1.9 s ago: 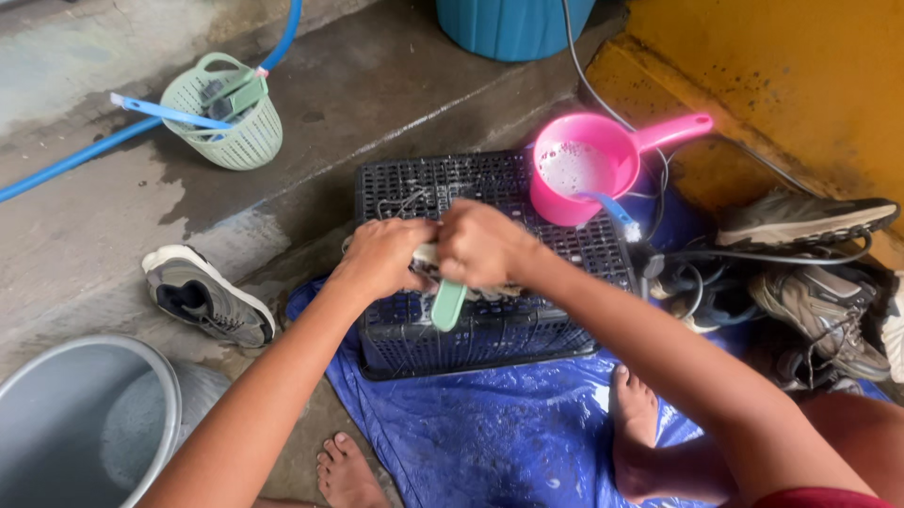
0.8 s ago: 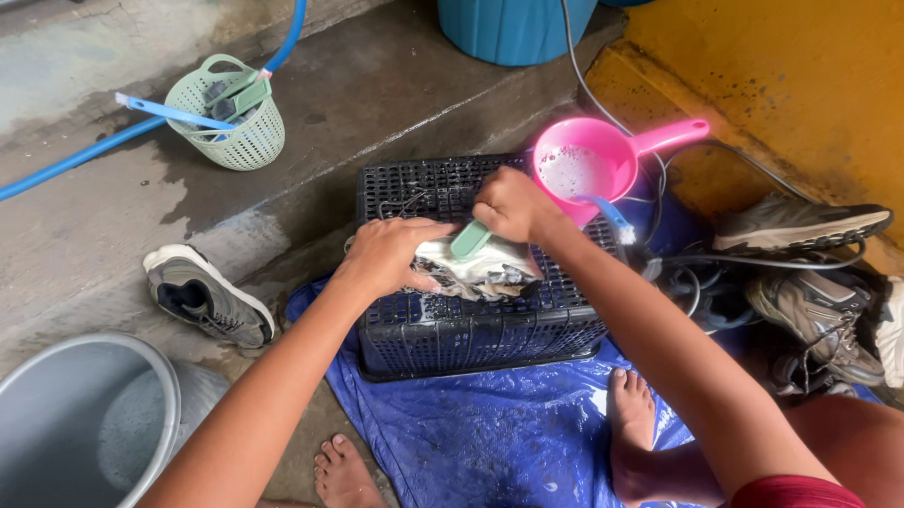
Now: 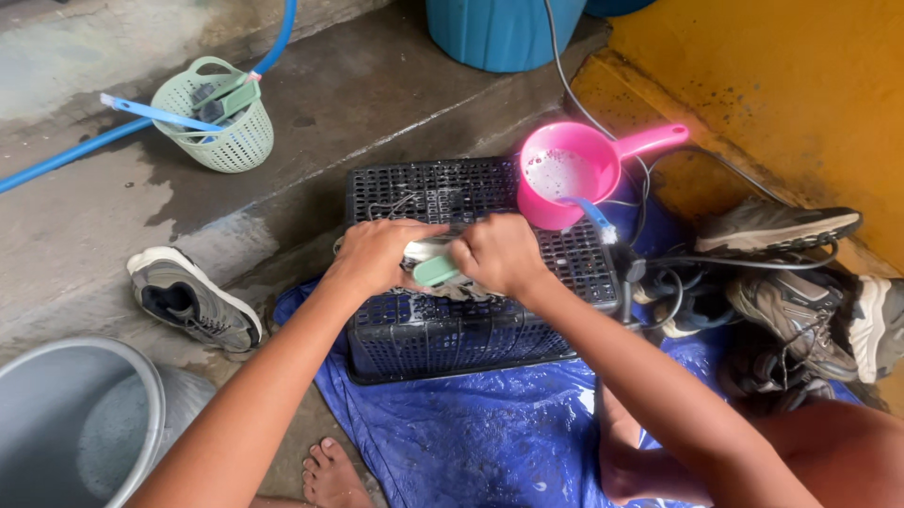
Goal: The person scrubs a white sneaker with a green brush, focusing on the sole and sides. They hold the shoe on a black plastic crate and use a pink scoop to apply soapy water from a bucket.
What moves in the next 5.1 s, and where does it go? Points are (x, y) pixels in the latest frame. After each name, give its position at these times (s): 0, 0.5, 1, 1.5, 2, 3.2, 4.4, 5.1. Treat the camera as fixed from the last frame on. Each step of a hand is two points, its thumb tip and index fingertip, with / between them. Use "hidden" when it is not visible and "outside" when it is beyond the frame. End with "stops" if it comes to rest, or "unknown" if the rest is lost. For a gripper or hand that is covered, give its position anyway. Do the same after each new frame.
white-soled gray sneaker: (431, 260) (440, 271) (442, 264) (445, 260) (446, 261) (438, 261) (432, 239) (438, 255)
green scrub brush: (439, 268) (461, 259) (487, 250) (500, 243) (501, 239) (456, 238) (516, 153) (445, 205)
left hand: (428, 293)/(442, 230) (429, 292)/(441, 228) (427, 291)/(441, 228) (429, 293)/(441, 228) (429, 293)/(437, 229) (428, 290)/(420, 230) (440, 235)/(411, 159) (417, 220)/(404, 168)
right hand: (456, 245)/(483, 259) (481, 244)/(501, 256) (506, 237)/(522, 253) (516, 231)/(529, 249) (519, 230)/(534, 244) (471, 225)/(492, 241) (531, 168)/(543, 171) (457, 227)/(456, 199)

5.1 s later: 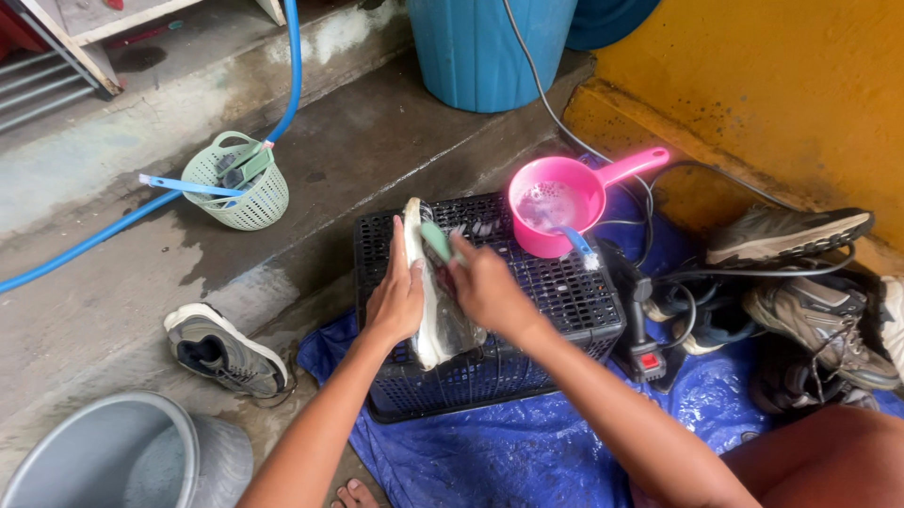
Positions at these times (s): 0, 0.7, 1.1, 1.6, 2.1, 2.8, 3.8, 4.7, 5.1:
green scrub brush: (439, 246) (420, 233) (414, 251) (415, 228) (418, 219) (414, 188) (408, 187) (419, 208) (433, 241)
right hand: (451, 265)/(450, 238) (421, 269)/(429, 233) (420, 283)/(425, 250) (422, 262)/(428, 231) (424, 247)/(429, 217) (417, 201)/(420, 188) (409, 200)/(413, 188) (424, 228)/(430, 207) (434, 266)/(439, 242)

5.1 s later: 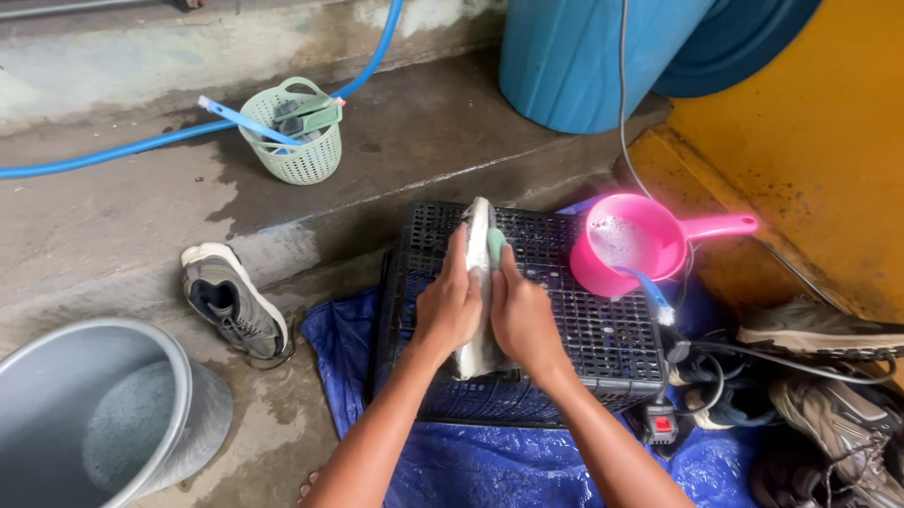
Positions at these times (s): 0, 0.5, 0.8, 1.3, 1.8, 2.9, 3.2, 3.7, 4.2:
green scrub brush: (497, 250) (487, 234) (496, 205) (492, 194) (488, 195) (492, 233) (492, 194) (489, 189) (484, 186)
right hand: (494, 276)/(500, 252) (485, 264)/(497, 237) (491, 223)/(494, 205) (489, 214)/(494, 195) (485, 210)/(491, 195) (486, 259)/(491, 235) (492, 209)/(495, 193) (495, 200)/(493, 188) (487, 197)/(485, 190)

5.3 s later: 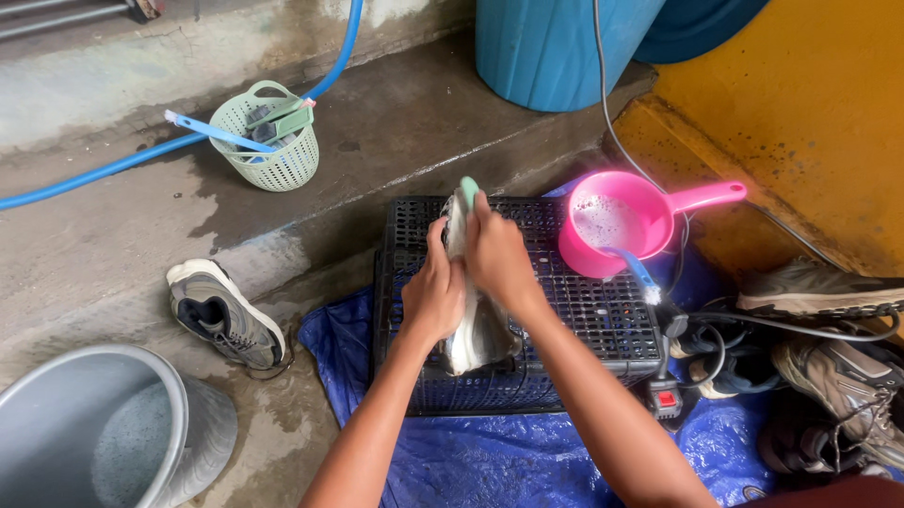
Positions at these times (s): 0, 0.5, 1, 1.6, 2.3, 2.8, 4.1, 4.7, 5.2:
white-soled gray sneaker: (472, 294) (473, 289) (472, 287) (473, 286) (463, 283) (467, 286) (492, 310) stops
green scrub brush: (470, 198) (472, 193) (471, 186) (473, 186) (464, 237) (470, 220) (485, 226) (481, 219) (482, 237)
left hand: (450, 260)/(441, 221) (447, 262)/(441, 221) (449, 262)/(443, 220) (449, 259)/(445, 220) (453, 263)/(447, 219) (451, 261)/(447, 218) (481, 271)/(467, 236) (485, 294)/(449, 235) (475, 285)/(452, 228)
right hand: (471, 215)/(474, 196) (472, 212)/(473, 193) (475, 197)/(473, 192) (472, 201)/(475, 188) (465, 267)/(472, 237) (470, 252)/(478, 222) (483, 251)/(485, 219) (484, 229)/(478, 207) (490, 267)/(486, 231)

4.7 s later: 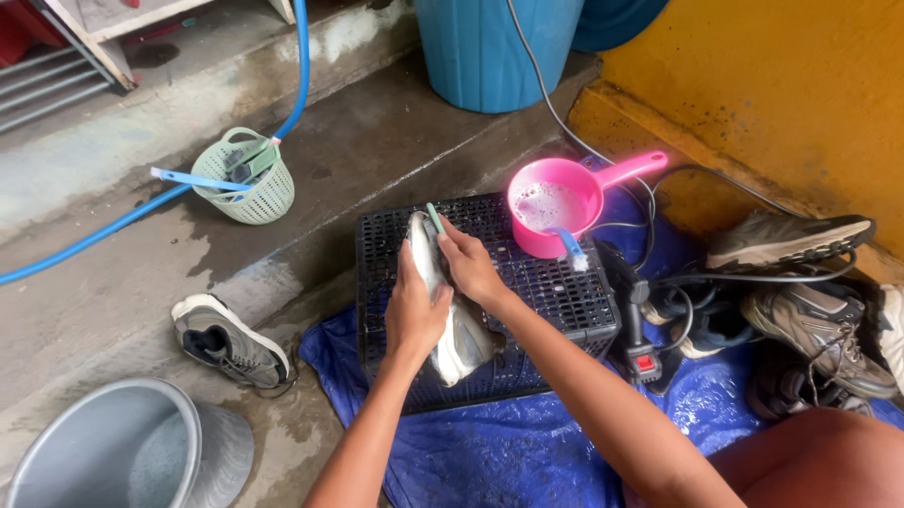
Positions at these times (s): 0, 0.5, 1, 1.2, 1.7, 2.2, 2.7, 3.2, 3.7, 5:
green scrub brush: (436, 223) (433, 239) (431, 234) (420, 209) (428, 216) (425, 217) (426, 213) (422, 210) (420, 213) (430, 215)
left hand: (445, 289)/(407, 242) (432, 283)/(406, 235) (419, 258)/(412, 241) (423, 271)/(402, 221) (426, 260)/(414, 220) (417, 261)/(410, 227) (417, 259)/(410, 227) (414, 261)/(410, 230) (418, 258)/(410, 227) (421, 260)/(413, 222)
right hand: (438, 231)/(433, 213) (442, 265)/(438, 233) (436, 266)/(437, 236) (421, 231)/(423, 208) (432, 235)/(434, 214) (429, 240)/(431, 213) (431, 236)/(430, 210) (427, 227)/(426, 207) (426, 233)/(425, 213) (433, 233)/(433, 215)

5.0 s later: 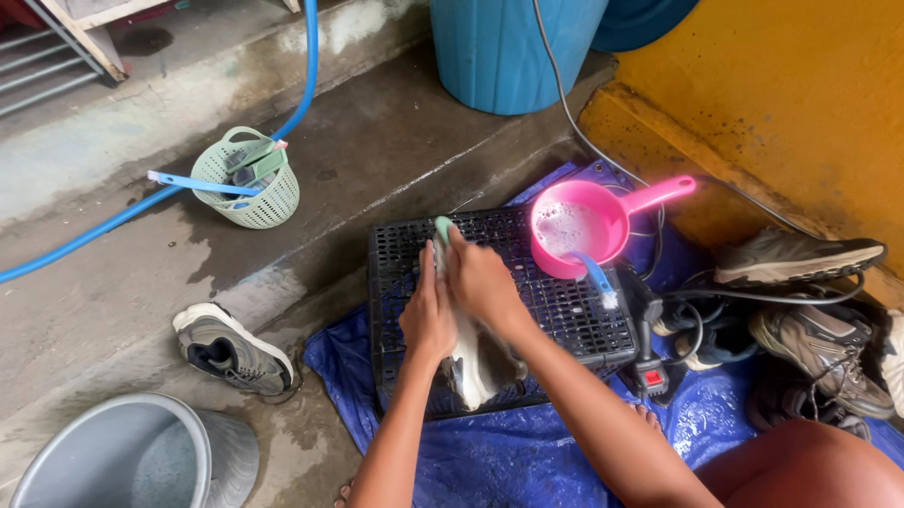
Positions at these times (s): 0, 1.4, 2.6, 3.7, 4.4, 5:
green scrub brush: (445, 233) (434, 230) (439, 218) (434, 217) (446, 227) (454, 243)
right hand: (449, 252)/(447, 232) (440, 245)/(438, 227) (438, 236)/(447, 217) (440, 228)/(439, 216) (449, 246)/(450, 225) (457, 267)/(457, 244)

